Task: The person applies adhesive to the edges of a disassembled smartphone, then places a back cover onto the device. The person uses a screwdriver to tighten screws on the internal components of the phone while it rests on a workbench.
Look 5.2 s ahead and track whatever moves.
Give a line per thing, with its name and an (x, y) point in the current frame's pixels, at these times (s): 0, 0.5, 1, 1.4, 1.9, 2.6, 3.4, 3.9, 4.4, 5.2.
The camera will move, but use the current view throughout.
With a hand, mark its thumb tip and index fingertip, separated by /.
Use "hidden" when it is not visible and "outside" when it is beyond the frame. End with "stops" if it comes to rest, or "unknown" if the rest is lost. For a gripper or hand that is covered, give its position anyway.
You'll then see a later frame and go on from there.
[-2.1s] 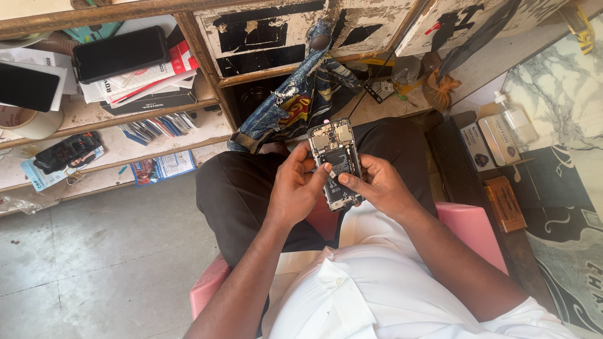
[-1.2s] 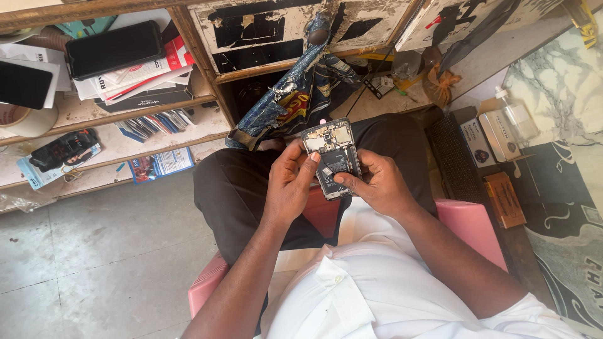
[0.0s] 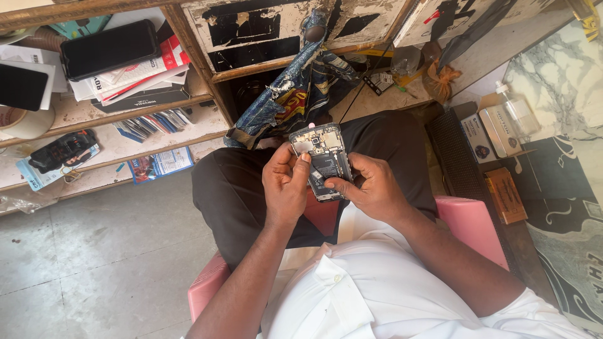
disassembled smartphone: (323, 162) (325, 163) (323, 164) (328, 162) (326, 163) (330, 166) (377, 130) (394, 111) (411, 73) outside
left hand: (305, 155)/(313, 147) (307, 162)/(313, 147) (305, 161)/(312, 153) (307, 158)/(315, 147) (306, 156)/(314, 146) (314, 157)/(318, 141) (287, 16)/(262, 13) outside outside outside
right hand: (328, 184)/(333, 175) (331, 185)/(340, 178) (330, 190)/(346, 179) (334, 187)/(346, 178) (334, 188)/(340, 179) (339, 190)/(343, 184) (380, 149)/(376, 138) (398, 126)/(391, 121) (414, 93)/(410, 85) outside

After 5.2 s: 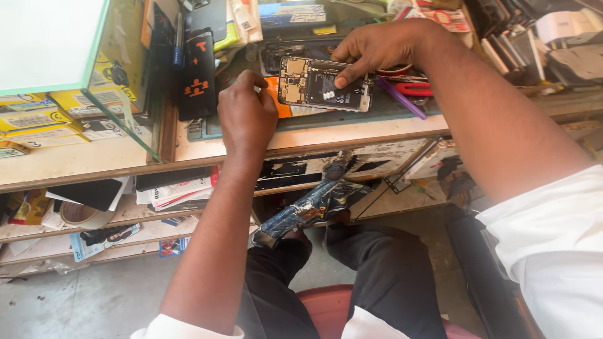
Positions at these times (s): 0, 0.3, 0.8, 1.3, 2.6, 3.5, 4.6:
disassembled smartphone: (325, 85) (316, 87) (315, 97) (319, 95) (311, 136) (318, 97) (318, 97)
flat orange pad: (294, 102) (309, 104) (312, 99) stops
purple toothbrush: (396, 95) (396, 95) (396, 95) (396, 95) (396, 95) (391, 93) (403, 11)
left hand: (263, 90)/(261, 87) (261, 86)/(261, 78) (258, 88)/(260, 88) (269, 90)/(267, 94) (285, 164)/(259, 138) (281, 107)/(264, 85) (286, 114)/(275, 102)
right hand: (337, 87)/(330, 87) (328, 87)/(323, 86) (326, 99)/(319, 58) (344, 106)/(345, 66) (335, 163)/(352, 113) (404, 91)/(405, 76) (411, 38)/(416, 27)

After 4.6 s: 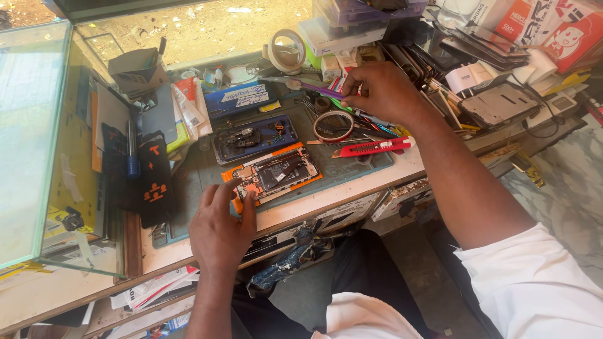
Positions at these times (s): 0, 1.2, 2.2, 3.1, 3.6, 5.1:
purple toothbrush: (332, 93) (362, 118) stops
glossy gray phone back cover: (297, 80) (297, 80) (180, 92) (262, 85) (254, 96) (248, 108)
right hand: (345, 103)/(348, 93) (336, 103)/(349, 94) (224, 88)/(221, 81) (292, 62)/(291, 62) (298, 94)/(299, 87) (420, 99)/(411, 80)

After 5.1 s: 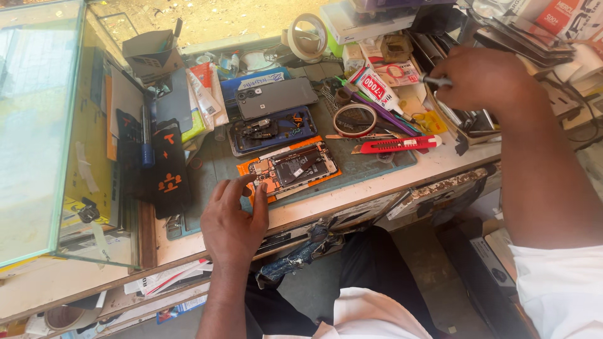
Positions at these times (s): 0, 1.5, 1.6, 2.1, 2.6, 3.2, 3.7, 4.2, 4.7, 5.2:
gray precision screwdriver: (437, 82) (275, 107) (281, 101) (347, 131) (360, 140) (351, 137) (350, 131) (346, 140) (345, 146) (343, 148)
small black speaker cover: hidden hidden hidden (320, 141) (331, 150) (333, 159) (330, 156) (329, 160) (332, 162) (334, 164)
left hand: (261, 184)/(253, 177) (252, 185)/(249, 177) (252, 183)/(248, 175) (267, 167)/(260, 153) (321, 137)/(316, 128) (320, 199)/(309, 154) (324, 202)/(313, 161) (322, 198)/(313, 161) (334, 197)/(324, 154) (337, 205)/(323, 157)
right hand: (444, 95)/(436, 73) (268, 125)/(268, 113) (271, 124)/(271, 111) (330, 143)/(331, 139) (336, 152)/(332, 141) (331, 150)/(326, 135) (328, 148)/(326, 138) (327, 157)/(326, 142) (334, 166)/(332, 154) (338, 171)/(344, 156)

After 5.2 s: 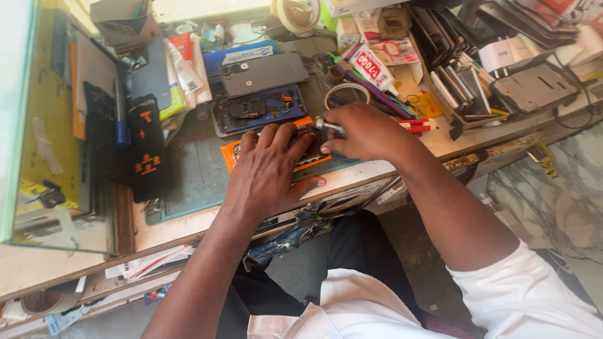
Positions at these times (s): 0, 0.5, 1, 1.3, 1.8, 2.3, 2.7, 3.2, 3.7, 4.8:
gray precision screwdriver: (330, 126) (333, 105) (310, 67) (313, 73) (317, 70) (351, 109) (348, 113) (347, 114) (346, 114) (344, 118)
left hand: (322, 184)/(308, 135) (330, 191)/(312, 136) (328, 188)/(314, 136) (328, 188)/(314, 136) (330, 189)/(314, 136) stops
right hand: (325, 150)/(330, 135) (319, 118)/(323, 111) (299, 70)/(306, 49) (305, 76)/(310, 36) (310, 68)/(316, 31) (353, 103)/(363, 66) (351, 110)/(358, 78) (349, 110)/(355, 81) (347, 110)/(353, 80) (343, 118)/(350, 85)

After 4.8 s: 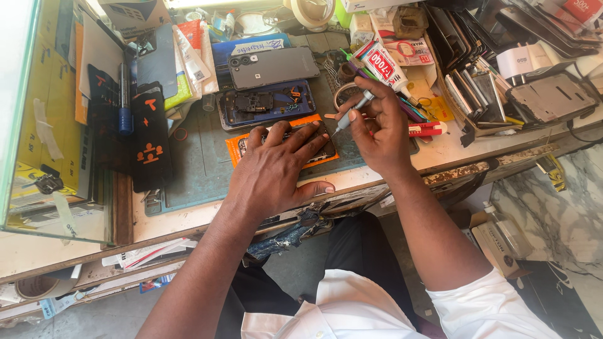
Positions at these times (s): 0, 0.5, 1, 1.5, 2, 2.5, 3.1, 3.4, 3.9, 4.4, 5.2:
gray precision screwdriver: (351, 114) (349, 117) (344, 115) (338, 113) (337, 113) (342, 75) (312, 78) (335, 75) (345, 97) stops
right hand: (349, 114)/(359, 80) (329, 129)/(337, 90) (329, 127)/(333, 87) (329, 130)/(329, 85) (331, 126)/(327, 85) (331, 86)/(346, 33) (303, 88)/(308, 42) (327, 85)/(340, 36) (339, 106)/(355, 65) (335, 110)/(348, 70) (336, 109)/(349, 71)

